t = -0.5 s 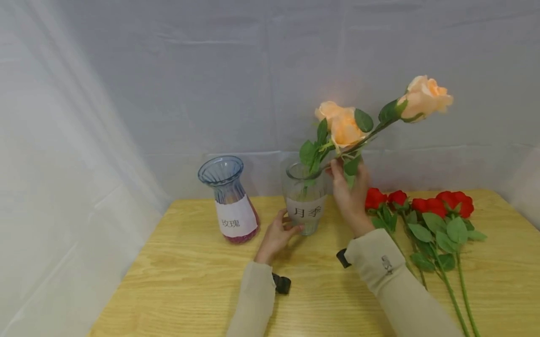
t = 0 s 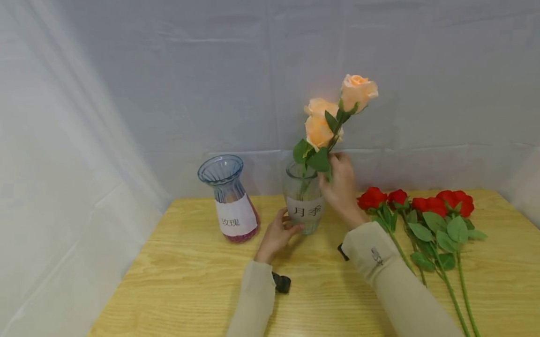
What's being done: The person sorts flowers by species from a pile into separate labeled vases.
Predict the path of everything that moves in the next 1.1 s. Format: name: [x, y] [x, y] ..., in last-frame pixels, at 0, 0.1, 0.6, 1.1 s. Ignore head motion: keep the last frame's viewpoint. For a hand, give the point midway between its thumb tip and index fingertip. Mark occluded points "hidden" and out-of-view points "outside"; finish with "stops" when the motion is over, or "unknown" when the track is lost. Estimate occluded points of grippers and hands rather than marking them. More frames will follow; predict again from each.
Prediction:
peach rose: [344, 116] [339, 119] [353, 125] [345, 125]
right hand: [313, 163] [312, 165] [315, 167] [324, 147]

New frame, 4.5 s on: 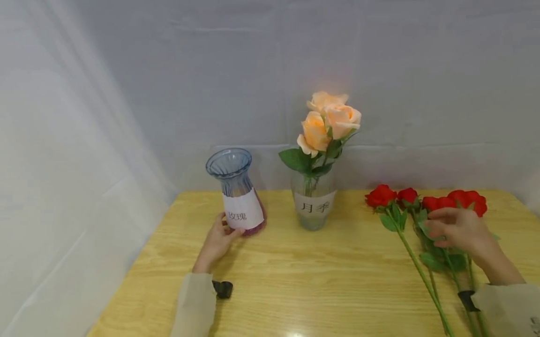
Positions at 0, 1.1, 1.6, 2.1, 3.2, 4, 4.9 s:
open red rose with light green stem: [394, 220] [394, 220] [394, 220] [394, 220] [404, 208] [409, 198] [417, 188]
right hand: [415, 217] [413, 235] [408, 242] [406, 249] [401, 241] [398, 227] [394, 215]

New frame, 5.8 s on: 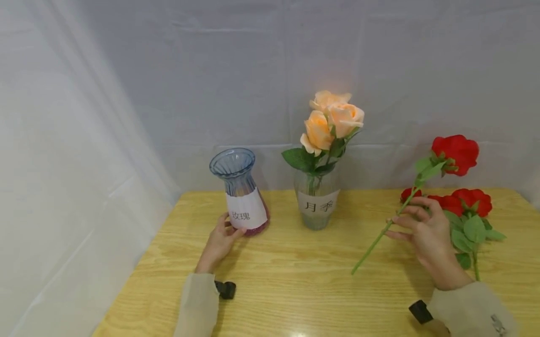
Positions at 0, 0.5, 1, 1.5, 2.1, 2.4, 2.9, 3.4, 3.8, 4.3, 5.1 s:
open red rose with light green stem: [423, 179] [423, 173] [423, 168] [417, 166] [403, 157] [396, 152] [393, 145] [395, 144] [386, 142] [377, 145] [331, 119]
right hand: [392, 205] [384, 200] [376, 194] [367, 189] [348, 178] [342, 173] [334, 164] [328, 156] [324, 150] [315, 149] [283, 135]

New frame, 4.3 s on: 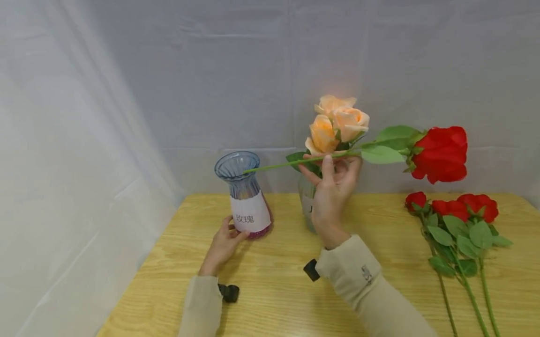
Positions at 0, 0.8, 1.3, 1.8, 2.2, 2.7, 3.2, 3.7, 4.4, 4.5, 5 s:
open red rose with light green stem: [381, 149] [335, 122] [316, 121] [281, 129] [256, 148] stops
right hand: [320, 152] [288, 138] [274, 140] [255, 156] [259, 177] [283, 196] [310, 204] [331, 209] [363, 214] [369, 215] [396, 220]

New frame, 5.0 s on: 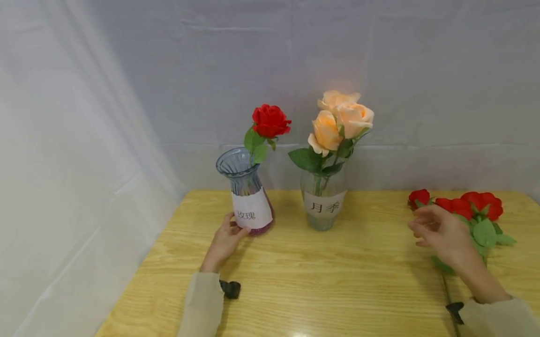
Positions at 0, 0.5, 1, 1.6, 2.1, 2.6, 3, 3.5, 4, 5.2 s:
red rosebud with dark green stem: [422, 203] [422, 203] [422, 203] [422, 203] [428, 225] [413, 229] [418, 221] [430, 209] [439, 195] [440, 169]
right hand: [400, 218] [421, 226] [432, 238] [432, 259] [424, 276] [429, 280] [426, 271] [424, 254] [422, 244] [406, 211]

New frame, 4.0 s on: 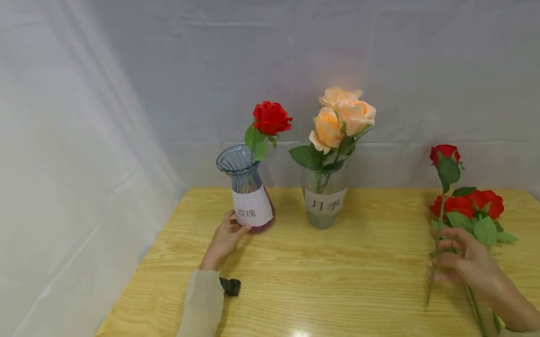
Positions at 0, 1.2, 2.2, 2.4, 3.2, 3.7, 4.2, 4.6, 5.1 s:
red rosebud with dark green stem: [444, 192] [447, 166] [457, 155] [452, 154] [431, 151] [421, 149] [413, 147] [415, 153] [409, 151]
right hand: [422, 242] [407, 209] [399, 200] [399, 194] [374, 188] [364, 182] [352, 179] [345, 175] [338, 169]

